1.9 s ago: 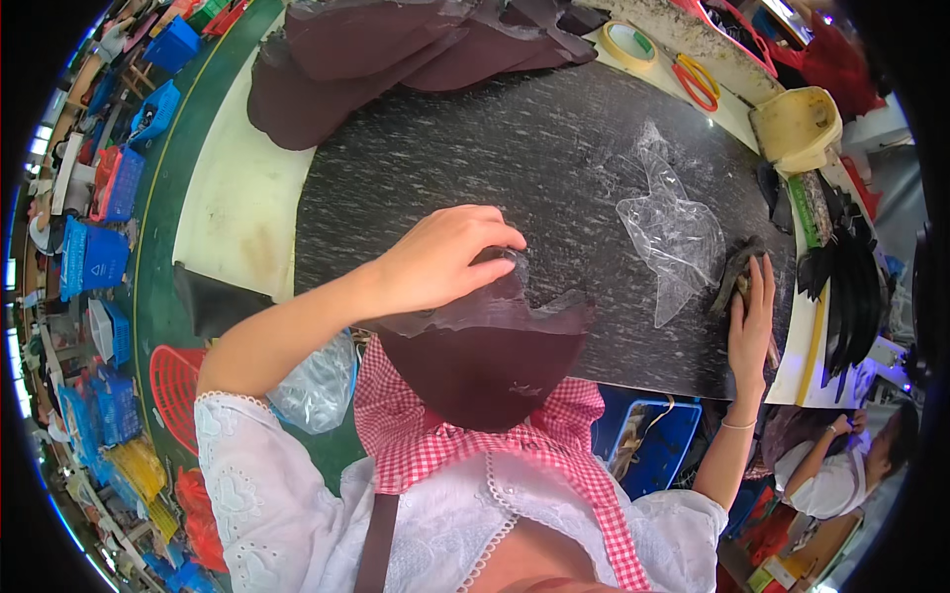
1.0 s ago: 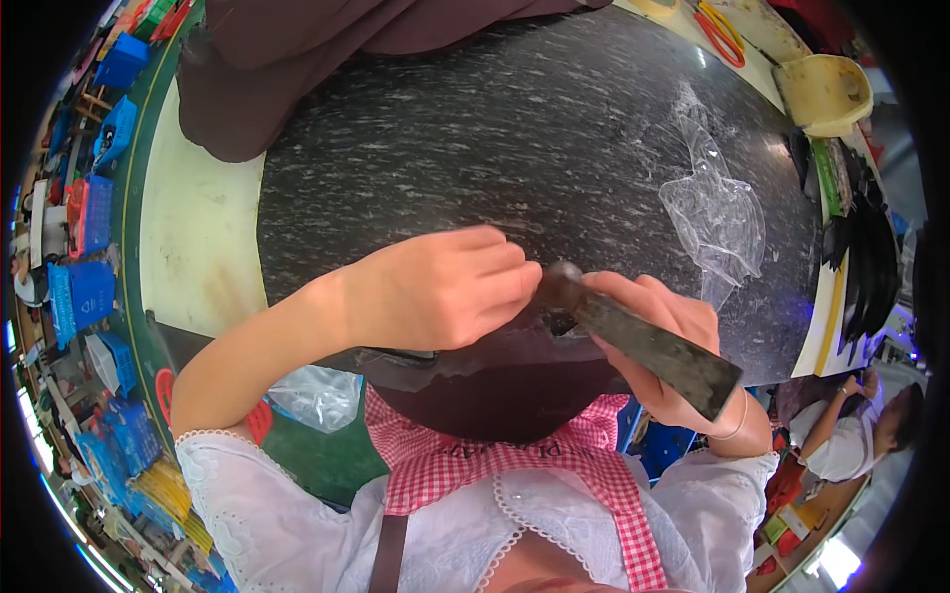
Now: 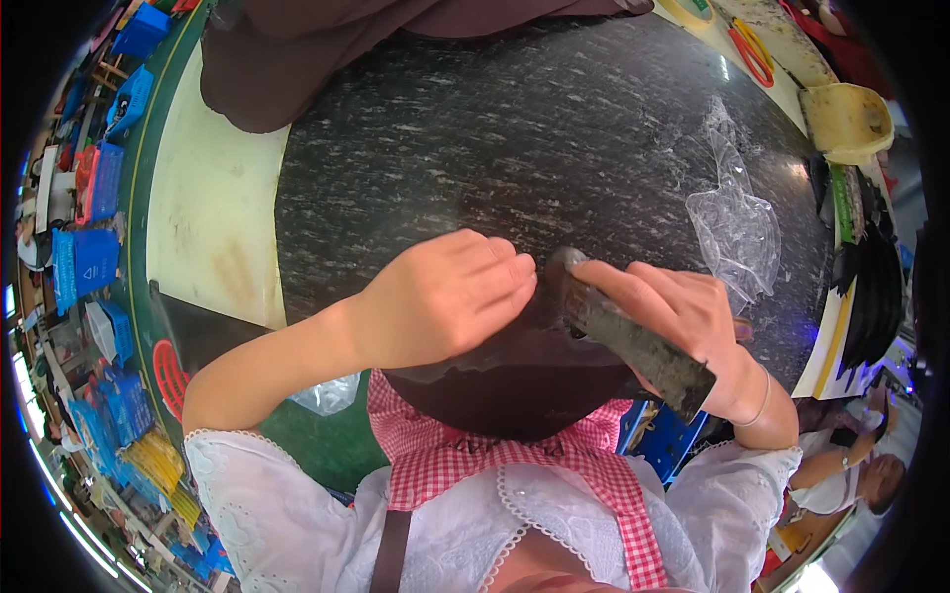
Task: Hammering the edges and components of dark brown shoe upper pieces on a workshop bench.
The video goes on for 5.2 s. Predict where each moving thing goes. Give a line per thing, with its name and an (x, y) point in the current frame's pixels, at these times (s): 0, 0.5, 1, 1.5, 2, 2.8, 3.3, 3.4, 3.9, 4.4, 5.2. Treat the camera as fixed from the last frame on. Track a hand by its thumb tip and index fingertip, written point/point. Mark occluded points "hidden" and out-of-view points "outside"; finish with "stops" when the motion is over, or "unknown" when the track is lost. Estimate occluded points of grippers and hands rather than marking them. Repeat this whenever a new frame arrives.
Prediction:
metal hammer with wooden handle: (632, 332) (614, 318) (604, 309) (638, 290) (615, 270) (593, 271) (601, 265) (609, 253) (584, 271) (593, 253) (685, 41)
dark brown shoe upper piece: (508, 371) (511, 368) (512, 365) (510, 353) (511, 357) (520, 355) (521, 353) (522, 349) (520, 352) (516, 347) hidden
stack of dark brown shoe uppers: (356, 24) (356, 24) (356, 24) (356, 24) (356, 24) (356, 24) (356, 24) (356, 24) (356, 24) (356, 24) outside
left hand: (498, 299)/(526, 288) (483, 311)/(506, 292) (459, 312)/(476, 297) (479, 265)/(496, 237) (484, 295)/(496, 283) (486, 291)/(500, 263) (479, 290)/(485, 256) (475, 297)/(485, 266) (475, 321)/(486, 292) (475, 323)/(493, 289) (335, 78)/outside
right hand: (608, 331)/(585, 267) (592, 338)/(557, 250) (570, 323)/(524, 258) (608, 300)/(583, 244) (572, 302)/(545, 218) (579, 280)/(529, 228) (578, 277)/(532, 220) (581, 274)/(530, 207) (574, 277)/(524, 235) (555, 275)/(526, 226) (650, 86)/(637, 38)

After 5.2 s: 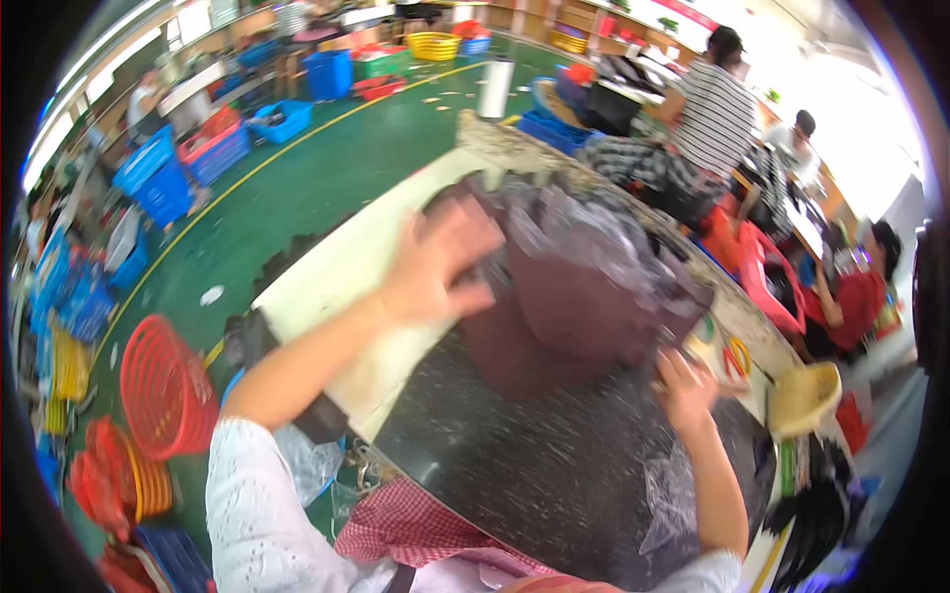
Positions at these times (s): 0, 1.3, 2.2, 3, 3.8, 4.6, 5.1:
metal hammer with wooden handle: (686, 360) (685, 335) (622, 269) (659, 294) (610, 514) (596, 516) (589, 528)
dark brown shoe upper piece: hidden hidden hidden (599, 329) (582, 341) stops
stack of dark brown shoe uppers: (572, 289) (583, 295) (560, 318) (542, 367) stops
left hand: (475, 302)/(494, 234) (326, 289)/(321, 272) (580, 267)/(576, 251) (553, 465)/(568, 449) (500, 486)/(526, 480) (508, 486)/(532, 469) (506, 481)/(528, 471)
right hand: (652, 388)/(656, 355) (667, 337)/(689, 315) (617, 283)/(623, 261) (645, 294)/(654, 282) (572, 520)/(580, 481) (559, 524)/(563, 483) (556, 532)/(559, 488)

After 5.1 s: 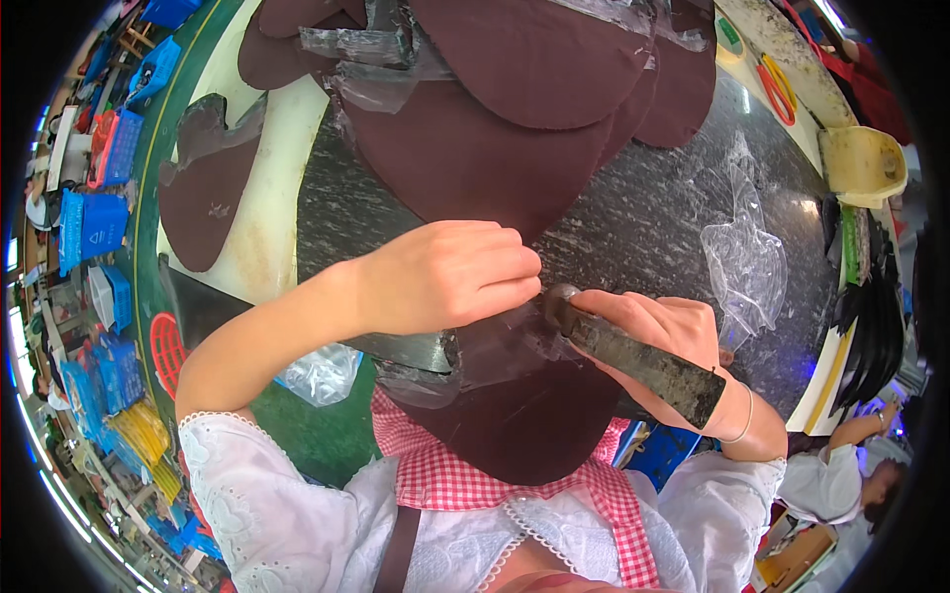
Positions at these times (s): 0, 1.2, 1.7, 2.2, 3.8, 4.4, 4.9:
metal hammer with wooden handle: (637, 356) (625, 338) (608, 329) (584, 336) (629, 321) (633, 323) (638, 322)
dark brown shoe upper piece: (515, 400) (518, 401) (521, 400) (519, 407) (514, 378) (497, 376) (471, 375)
left hand: (499, 300)/(524, 278) (488, 310)/(505, 281) (466, 320)/(476, 290) (452, 333)/(455, 308) (492, 294)/(509, 284) (500, 284)/(511, 265) (493, 293)/(513, 270)
right hand: (590, 367)/(577, 295) (580, 346)/(569, 276) (566, 321)/(551, 279) (544, 330)/(524, 287) (578, 334)/(565, 273) (584, 342)/(569, 279) (588, 332)/(575, 281)

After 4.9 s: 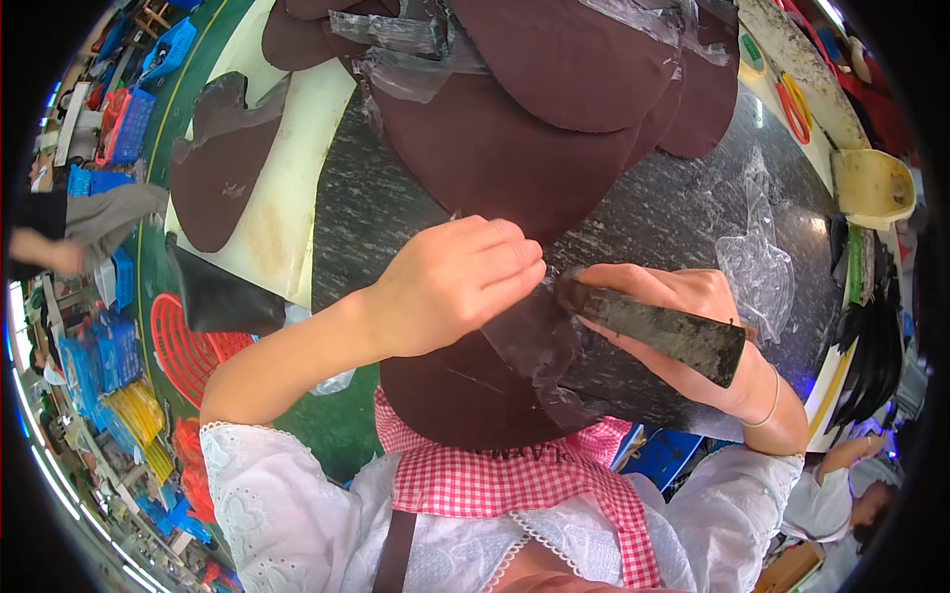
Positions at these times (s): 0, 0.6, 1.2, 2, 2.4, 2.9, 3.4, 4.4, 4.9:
metal hammer with wooden handle: (653, 326) (638, 306) (642, 308) (688, 269) (599, 115) (739, 388) (665, 505) (690, 395) (686, 391)
dark brown shoe upper piece: (482, 371) (482, 366) (486, 373) (394, 273) (229, 143) stops
dark brown shoe upper piece: (567, 52) (567, 52) (567, 52) (567, 52) (562, 0) (675, 306) (591, 429) stops
left hand: (510, 289)/(533, 268) (500, 308)/(523, 288) (508, 301)/(527, 271) (287, 261)/(288, 264) (535, 153)/(534, 128) (564, 51)/(570, 12) (565, 341)/(607, 307) (558, 342)/(599, 325) (565, 339)/(594, 327)
right hand: (603, 334)/(593, 282) (601, 306)/(584, 250) (589, 318)/(582, 259) (666, 262)/(676, 236) (608, 116)/(621, 79) (731, 337)/(739, 363) (660, 488)/(664, 476) (654, 401)/(659, 326) (647, 393)/(650, 323)

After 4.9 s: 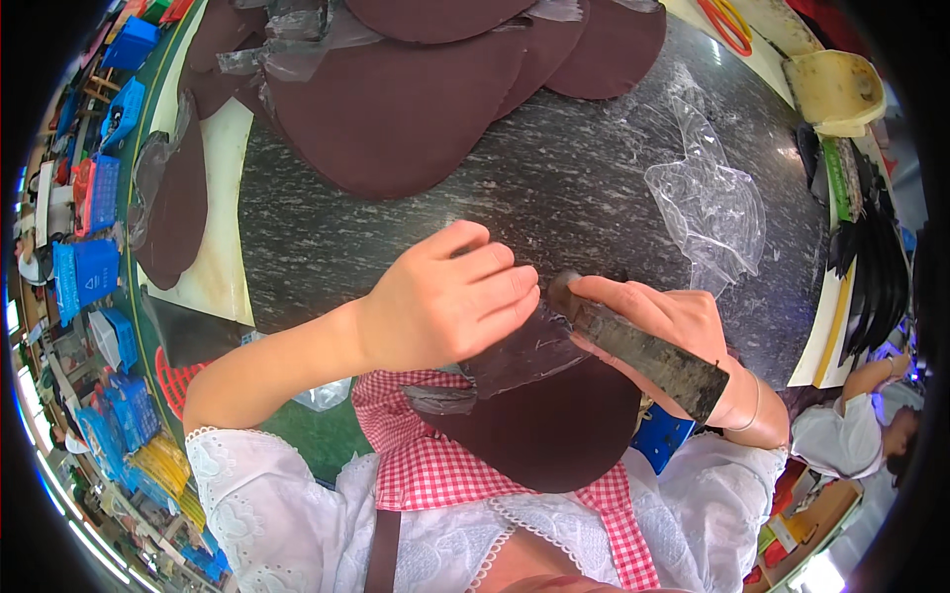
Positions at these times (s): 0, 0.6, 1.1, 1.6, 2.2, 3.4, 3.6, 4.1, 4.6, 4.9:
metal hammer with wooden handle: (641, 348) (636, 334) (631, 329) (613, 328) (570, 357) (659, 206) (637, 248) (613, 228) (614, 224) (606, 226)
dark brown shoe upper piece: (534, 403) (538, 403) (536, 402) (533, 409) (526, 415) (502, 338) (499, 339) (508, 342) stops
left hand: (499, 312)/(524, 294) (499, 320)/(520, 289) (483, 325)/(495, 297) (483, 336)/(497, 317) (473, 346)/(481, 322) (477, 245)/(486, 231) (484, 232)/(494, 212) (473, 264)/(488, 229) (476, 269)/(486, 233) (481, 292)/(490, 256)
right hand: (598, 356)/(580, 278) (587, 345)/(572, 275) (585, 343)/(559, 268) (566, 333)/(530, 275) (551, 334)/(515, 282) (579, 227)/(559, 179) (577, 260)/(558, 219) (557, 259)/(534, 197) (562, 263)/(534, 187) (547, 259)/(517, 189)

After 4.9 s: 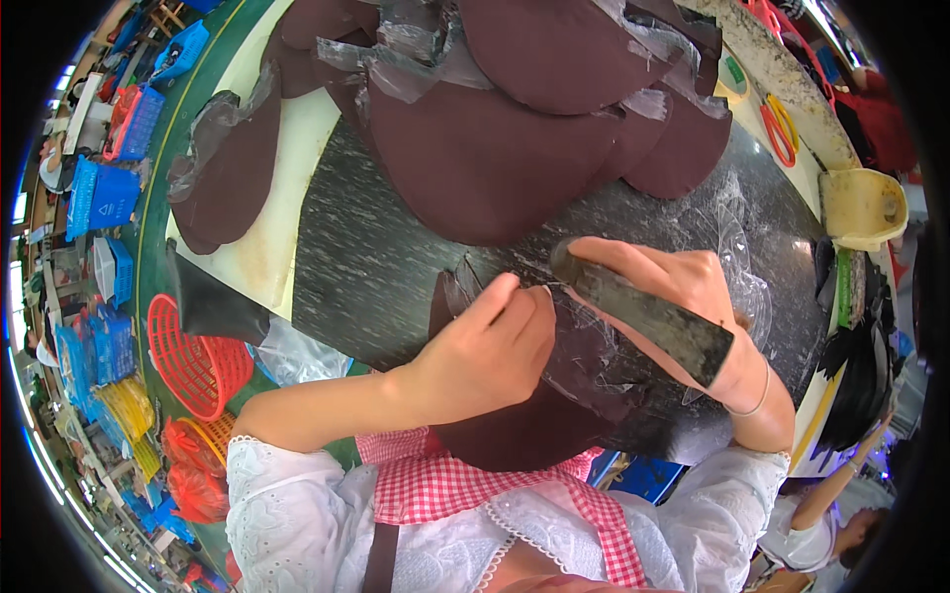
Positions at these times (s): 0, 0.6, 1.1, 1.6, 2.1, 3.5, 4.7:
metal hammer with wooden handle: (646, 310) (649, 291) (569, 104) (717, 295) (760, 500) (608, 432) (618, 407)
dark brown shoe upper piece: (531, 390) (536, 377) (239, 147) stops
dark brown shoe upper piece: (561, 47) (561, 47) (572, 16) (659, 153) (714, 464) (507, 446) (498, 441)
left hand: (515, 339)/(532, 309) (522, 325)/(541, 302) (373, 143)/(377, 114) (556, 90)/(552, 58) (554, 58)/(556, 32) (518, 338)/(536, 330) (499, 343)/(522, 322)
right hand: (588, 327)/(579, 260) (598, 305)/(587, 260) (564, 121)/(589, 84) (728, 259)/(735, 254) (768, 439)/(762, 452) (585, 421)/(571, 369) (572, 405)/(573, 340)

